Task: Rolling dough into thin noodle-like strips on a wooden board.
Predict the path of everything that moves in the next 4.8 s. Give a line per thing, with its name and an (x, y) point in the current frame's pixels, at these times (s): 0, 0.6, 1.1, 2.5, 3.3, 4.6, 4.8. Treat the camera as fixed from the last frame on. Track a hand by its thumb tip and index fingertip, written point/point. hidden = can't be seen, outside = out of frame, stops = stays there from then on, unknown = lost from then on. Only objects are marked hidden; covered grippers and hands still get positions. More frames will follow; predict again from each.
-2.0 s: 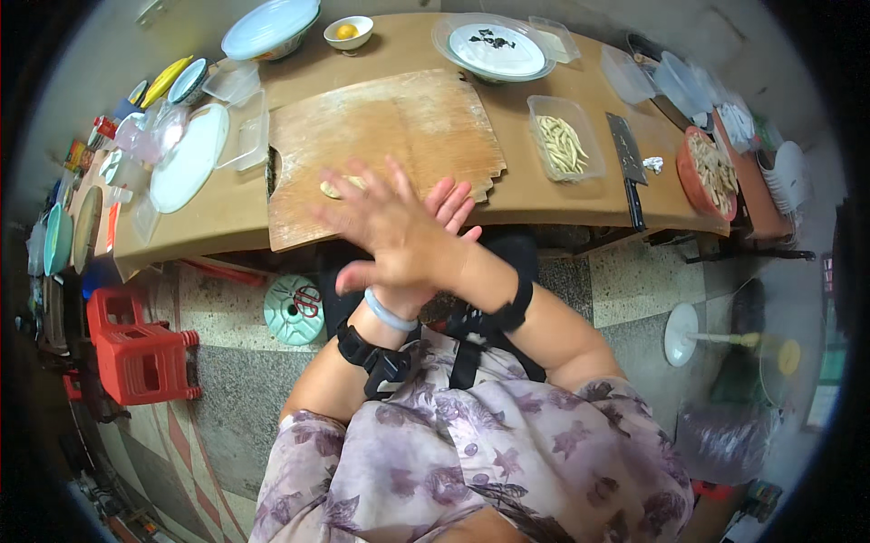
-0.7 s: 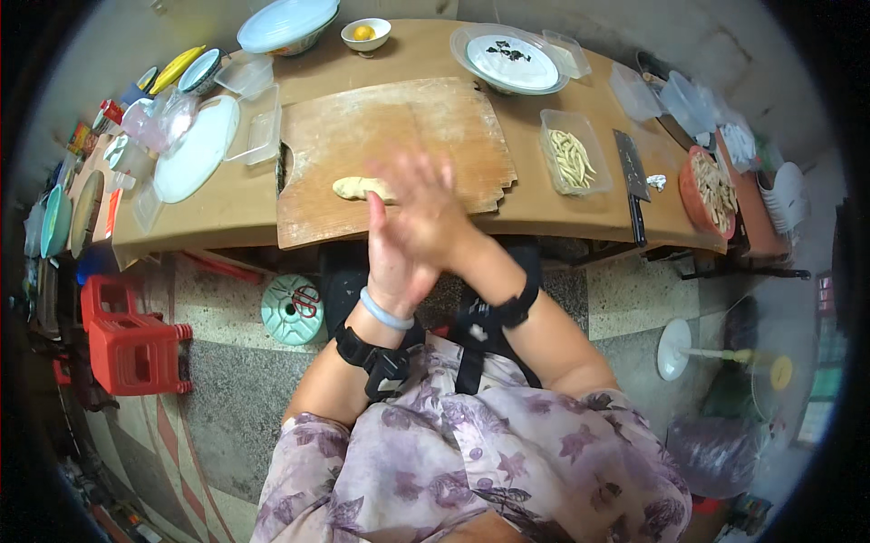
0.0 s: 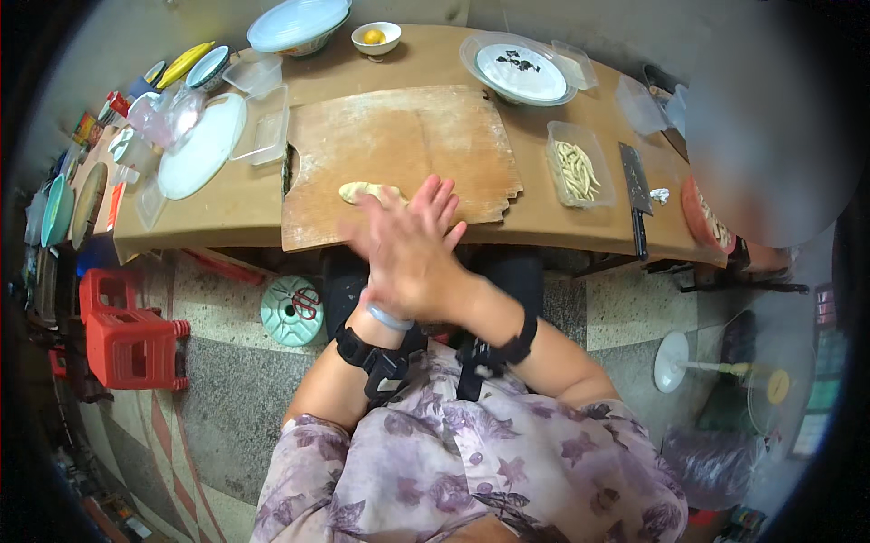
pale yellow dough log: (368, 193) (368, 193) (368, 193) (368, 193) (399, 197) (374, 196) (401, 201)
left hand: (364, 204)/(432, 179) (393, 197)/(459, 190) (405, 202)/(461, 197) (359, 194)/(358, 175) (393, 216)/(392, 188) (402, 212)/(404, 198) (401, 210)/(403, 197)
right hand: (361, 301)/(357, 215) (458, 172)/(475, 122) (458, 235)/(460, 224) (576, 181)/(578, 181) (562, 178)/(565, 175) (417, 209)/(413, 194) (418, 213)/(411, 190)

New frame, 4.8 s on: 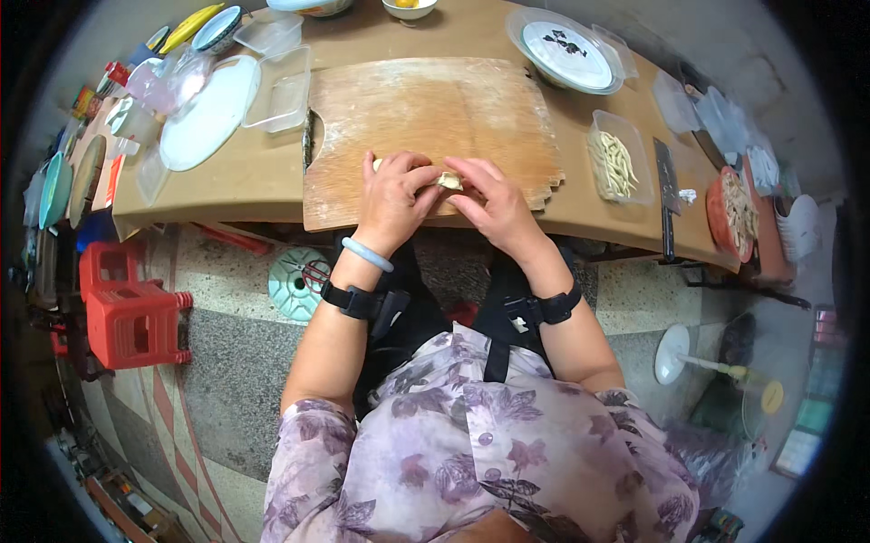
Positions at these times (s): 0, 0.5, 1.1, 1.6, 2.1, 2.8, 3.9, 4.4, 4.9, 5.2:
pale yellow dough log: (443, 181) (441, 184) (382, 166) (384, 165) (425, 175) stops
thin dough strip: hidden (469, 181) (493, 181) (485, 189) (442, 216) hidden hidden hidden hidden hidden
left hand: (435, 187)/(438, 174) (437, 188)/(436, 179) (431, 183)/(433, 172) (438, 176)/(434, 145) (450, 175)/(457, 152) (450, 210)/(508, 175) (448, 185)/(491, 165) (448, 184)/(487, 161) (444, 182)/(493, 160) (432, 187)/(493, 169)
right hand: (456, 193)/(451, 168) (472, 182)/(473, 174) (495, 183)/(498, 178) (488, 193)/(493, 189) (455, 216)/(450, 206) (408, 328)/(389, 230) (419, 245)/(407, 142) (425, 228)/(424, 135) (433, 248)/(426, 156) (401, 319)/(368, 214)

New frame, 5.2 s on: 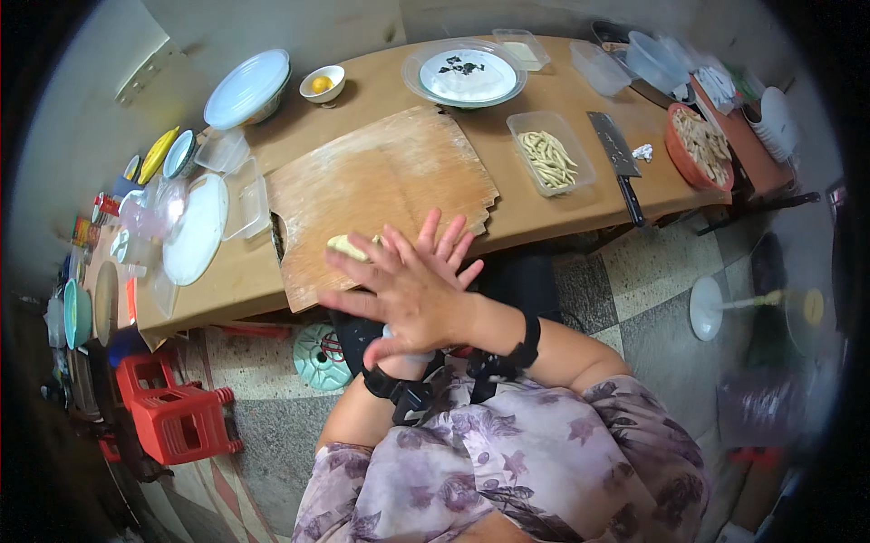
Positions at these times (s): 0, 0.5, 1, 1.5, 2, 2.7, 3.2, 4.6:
left hand: (379, 247)/(434, 212) (377, 251)/(427, 213) (399, 254)/(419, 212) (369, 251)/(420, 215) (370, 250)/(409, 214) (379, 256)/(416, 216) (385, 259)/(431, 222) (358, 252)/(404, 216)
right hand: (372, 361)/(326, 284) (373, 351)/(334, 277) (370, 352)/(333, 280) (366, 358)/(328, 290) (373, 372)/(328, 304) (364, 327)/(327, 259) (358, 324)/(324, 262) (380, 349)/(344, 293)

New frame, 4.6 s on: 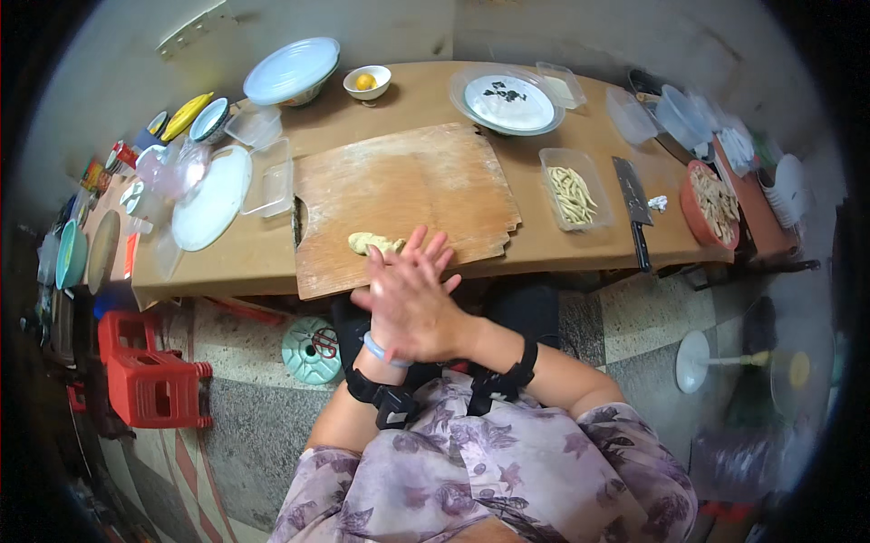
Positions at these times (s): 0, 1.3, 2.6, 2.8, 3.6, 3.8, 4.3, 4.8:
left hand: (368, 257)/(416, 229) (369, 261)/(421, 232) (382, 265)/(429, 234) (383, 262)/(422, 230) (371, 264)/(410, 230) (369, 258)/(419, 232) (390, 259)/(430, 233) (386, 268)/(433, 239)
right hand: (380, 355)/(350, 295) (377, 378)/(337, 317) (374, 366)/(341, 305) (372, 319)/(352, 254) (381, 313)/(369, 252) (382, 348)/(360, 285) (382, 319)/(368, 253) (376, 315)/(359, 247)

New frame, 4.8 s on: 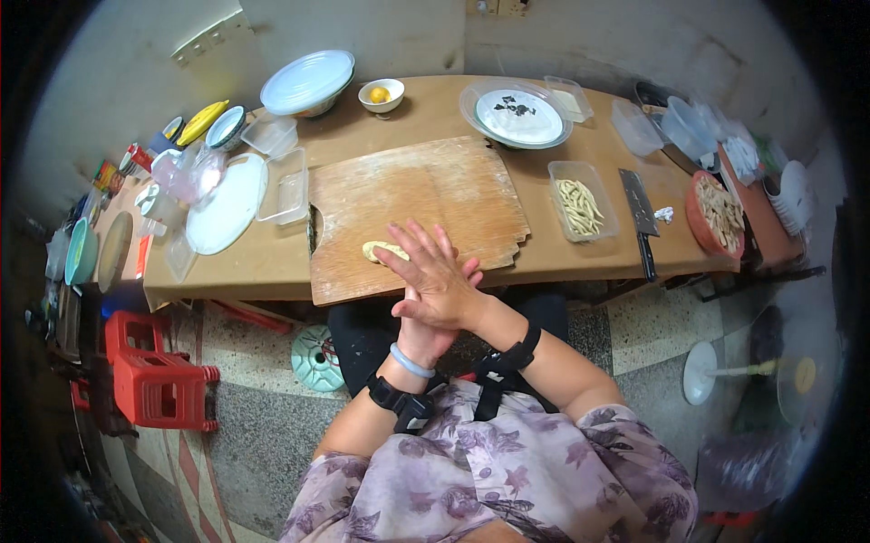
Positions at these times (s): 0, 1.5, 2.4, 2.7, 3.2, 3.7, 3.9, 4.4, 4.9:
thin dough strip: hidden hidden hidden (438, 269) (446, 267) (462, 268) (527, 218) hidden hidden
left hand: (401, 274)/(447, 248) (380, 246)/(424, 211) (389, 250)/(448, 231) (374, 246)/(435, 232) (380, 250)/(438, 233) (394, 253)/(432, 235) (377, 248)/(396, 226) (381, 258)/(373, 233) (393, 269)/(386, 240)
right hand: (390, 319)/(376, 253) (388, 272)/(386, 208) (410, 265)/(414, 209) (472, 245)/(482, 203) (450, 285)/(461, 276) (472, 277)/(470, 272) (536, 233)/(535, 231) (580, 189)/(586, 188) (577, 186)/(581, 182)

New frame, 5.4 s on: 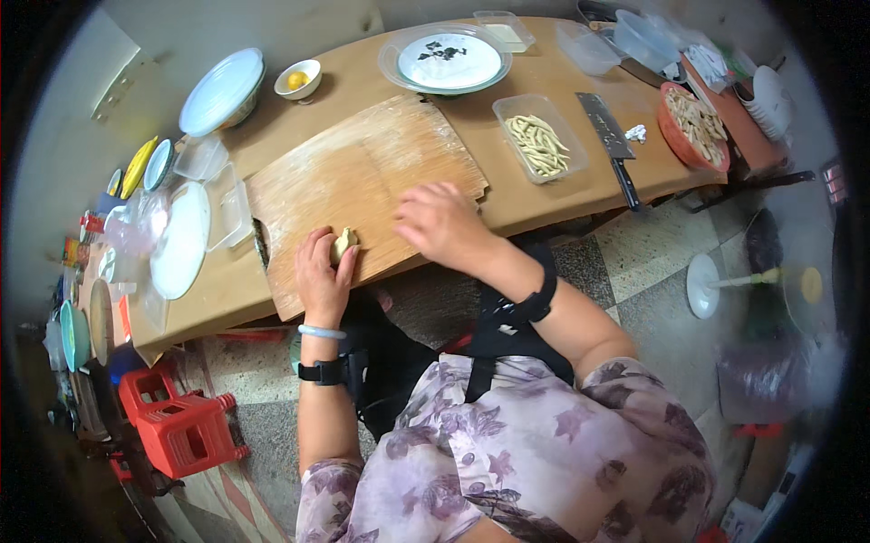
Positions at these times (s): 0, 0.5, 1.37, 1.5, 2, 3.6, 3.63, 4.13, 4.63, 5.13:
pale yellow dough log: (343, 244) (341, 245) (350, 241) (350, 240) (347, 240) (316, 260) stops
left hand: (352, 249)/(335, 237) (348, 250)/(336, 241) (354, 248)/(343, 236) (356, 248)/(345, 237) (349, 246)/(342, 234) (329, 257)/(365, 233) (333, 259)/(373, 231) (331, 268)/(378, 217) (321, 267)/(359, 213) (325, 274)/(361, 221)
right hand: (400, 230)/(401, 214) (344, 241)/(346, 226) (357, 231)/(356, 222) (356, 237)/(352, 224) (362, 235)/(355, 227) (339, 312)/(322, 274) (333, 317)/(314, 269) (321, 330)/(278, 261) (328, 317)/(291, 252) (328, 330)/(290, 270)

